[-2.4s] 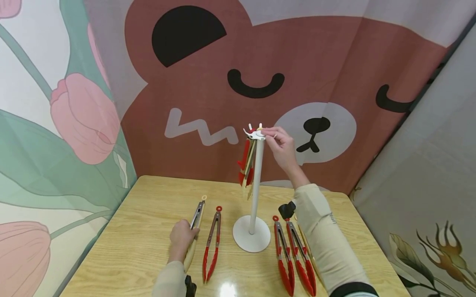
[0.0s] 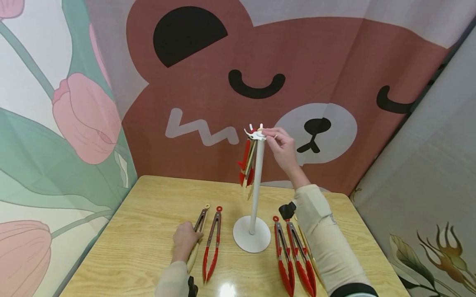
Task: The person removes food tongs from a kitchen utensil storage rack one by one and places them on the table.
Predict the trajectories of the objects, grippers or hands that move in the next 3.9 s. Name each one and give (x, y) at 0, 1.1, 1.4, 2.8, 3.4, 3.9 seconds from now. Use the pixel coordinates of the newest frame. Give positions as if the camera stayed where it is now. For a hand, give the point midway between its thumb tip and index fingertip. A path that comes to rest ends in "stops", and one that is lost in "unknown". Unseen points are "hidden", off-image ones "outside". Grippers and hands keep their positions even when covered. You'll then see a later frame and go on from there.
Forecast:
left hand: (200, 236) (202, 238) (203, 238) (204, 233) (207, 221) unknown

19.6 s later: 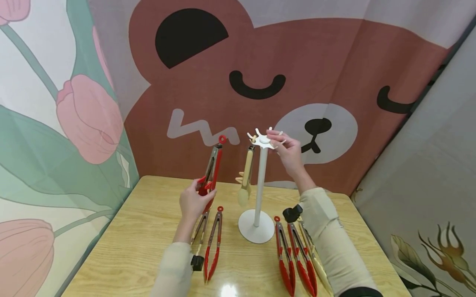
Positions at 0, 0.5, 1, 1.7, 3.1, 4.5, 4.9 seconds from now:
red-tipped metal tongs: (211, 173) (207, 177) (198, 185) (191, 194) (183, 214) (185, 229) (186, 231)
left hand: (212, 185) (206, 189) (198, 195) (190, 204) (182, 223) (183, 239) (183, 240)

